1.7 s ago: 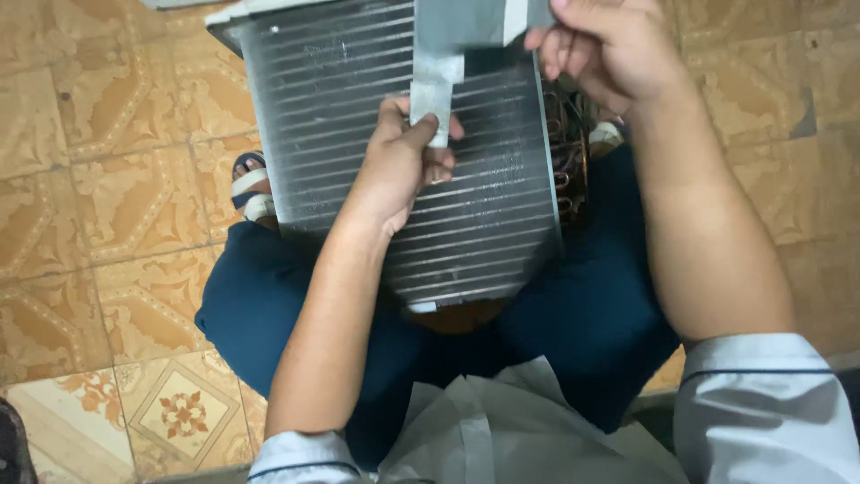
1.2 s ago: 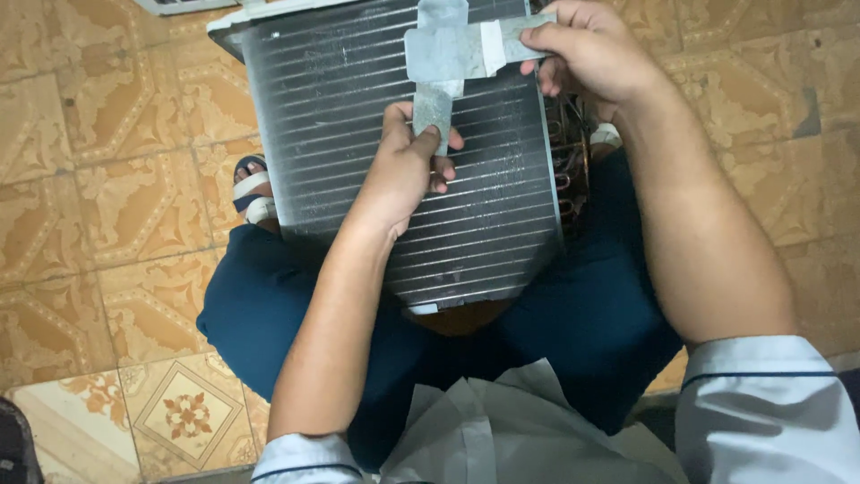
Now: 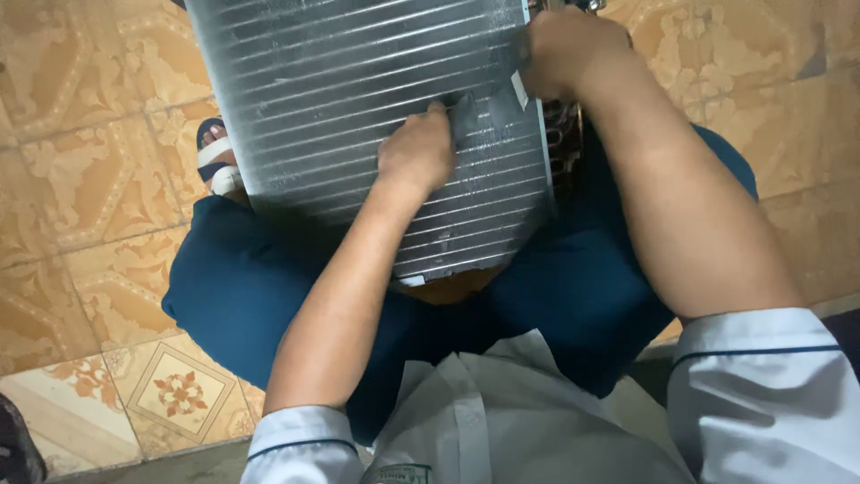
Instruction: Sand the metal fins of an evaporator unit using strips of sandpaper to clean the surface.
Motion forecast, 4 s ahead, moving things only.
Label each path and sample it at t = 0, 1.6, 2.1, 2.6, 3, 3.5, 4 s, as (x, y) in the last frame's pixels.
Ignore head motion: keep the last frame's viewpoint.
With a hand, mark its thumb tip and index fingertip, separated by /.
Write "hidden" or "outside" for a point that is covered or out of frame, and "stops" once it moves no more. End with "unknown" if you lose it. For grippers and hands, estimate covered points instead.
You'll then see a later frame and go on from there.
gray sandpaper strip with white band: (511, 91) hidden hidden (497, 116) stops
left hand: (435, 146)/(433, 127) (464, 134)/(452, 115) (466, 131)/(452, 109) (463, 130)/(453, 106) (461, 130)/(453, 104) (464, 128)/(457, 108) (465, 133)/(452, 100)

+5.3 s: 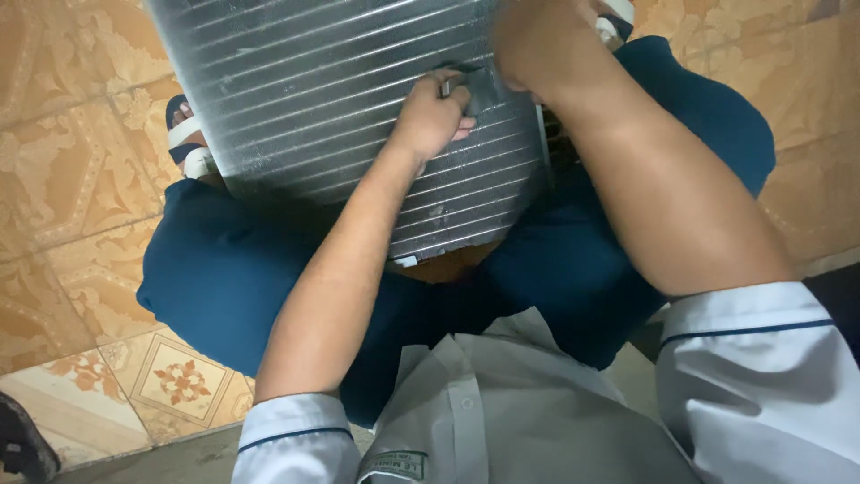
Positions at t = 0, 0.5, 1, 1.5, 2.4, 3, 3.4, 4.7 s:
left hand: (460, 94)/(460, 77) (460, 82)/(469, 86) (458, 90)/(472, 97) (459, 86)/(476, 84) (462, 87)/(473, 87) (459, 88)/(480, 93) (461, 89)/(472, 86) (465, 89)/(482, 85)
right hand: (529, 70)/(536, 59) (518, 72)/(524, 91) (527, 77)/(521, 70) (526, 76)/(516, 69) (515, 75)/(521, 94) (526, 84)/(517, 82) stops

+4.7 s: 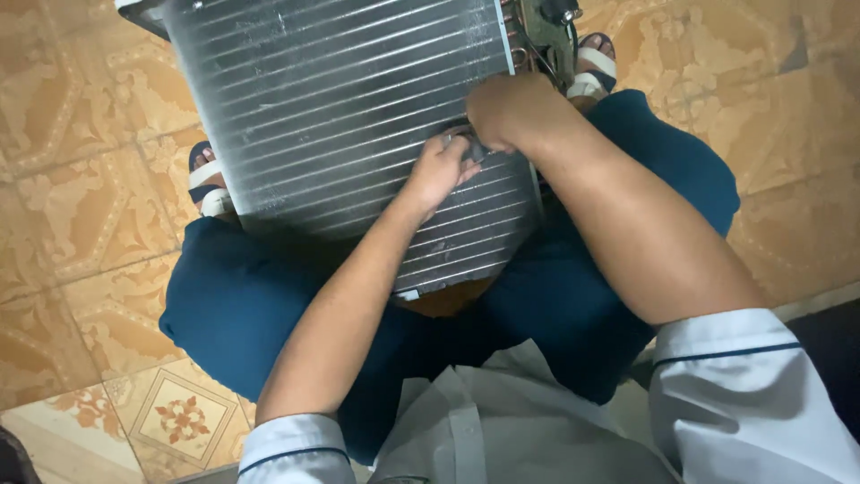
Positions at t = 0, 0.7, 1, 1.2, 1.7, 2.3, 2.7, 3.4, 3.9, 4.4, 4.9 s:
small gray sandpaper strip: (458, 136) (455, 129) (451, 124) (451, 125) (451, 125) (453, 124) (453, 123) (449, 118) (449, 116) (452, 118) (452, 124)
gray sandpaper strip with white band: (477, 144) (476, 138) (472, 133) stops
left hand: (462, 140)/(477, 137) (453, 133)/(461, 130) (452, 130)/(469, 129) (453, 132)/(466, 125) (453, 132)/(462, 120) (453, 131)/(461, 117) (453, 130)/(462, 116) (453, 123)/(464, 126) (448, 122)/(454, 120) (455, 127)/(466, 136) (456, 131)/(467, 131)
right hand: (515, 141)/(506, 138) (519, 130)/(515, 135) (522, 140)/(513, 135) (524, 139)/(514, 135) (518, 133)/(516, 133) (518, 122)/(516, 115) (513, 115)/(515, 110) (511, 117)/(507, 106) (500, 105)/(511, 92) (510, 108)/(507, 98) (507, 114)/(504, 102)

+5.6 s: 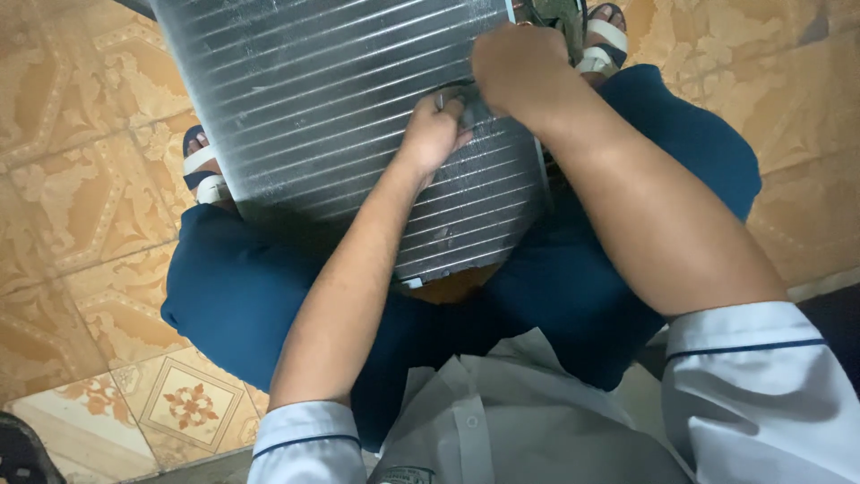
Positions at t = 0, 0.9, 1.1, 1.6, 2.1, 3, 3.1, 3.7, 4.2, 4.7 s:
small gray sandpaper strip: (451, 97) (451, 98) (452, 98) (449, 96) (434, 86) (445, 95) (445, 95) (449, 89) (445, 78) (440, 82)
gray sandpaper strip with white band: (477, 106) (476, 101) (476, 102) (474, 102) (465, 89) (474, 95) (473, 95) (472, 98) (471, 88) (469, 90)
left hand: (455, 102)/(468, 93) (457, 104)/(467, 88) (455, 102)/(465, 88) (453, 104)/(468, 89) (436, 91)/(448, 78) (449, 101)/(456, 86) (447, 100)/(466, 89) (450, 97)/(467, 87) (451, 82)/(464, 78) (443, 85)/(463, 87)

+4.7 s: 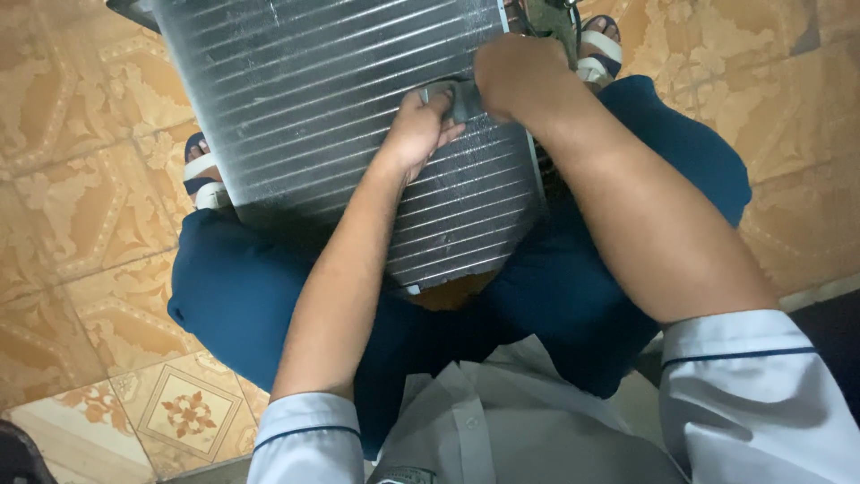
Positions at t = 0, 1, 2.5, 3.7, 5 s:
small gray sandpaper strip: (438, 93) (438, 90) (440, 84) (432, 78) (433, 138)
gray sandpaper strip with white band: (466, 100) (470, 97) (465, 77) (462, 67) (466, 137)
left hand: (441, 95)/(460, 97) (444, 94)/(454, 83) (442, 87)/(451, 69) (437, 79)/(449, 57) (437, 144)/(444, 132)
right hand: (514, 102)/(507, 85) (511, 71)/(510, 65) (506, 77)/(506, 58) (507, 75)/(501, 64) (499, 115)/(507, 130)

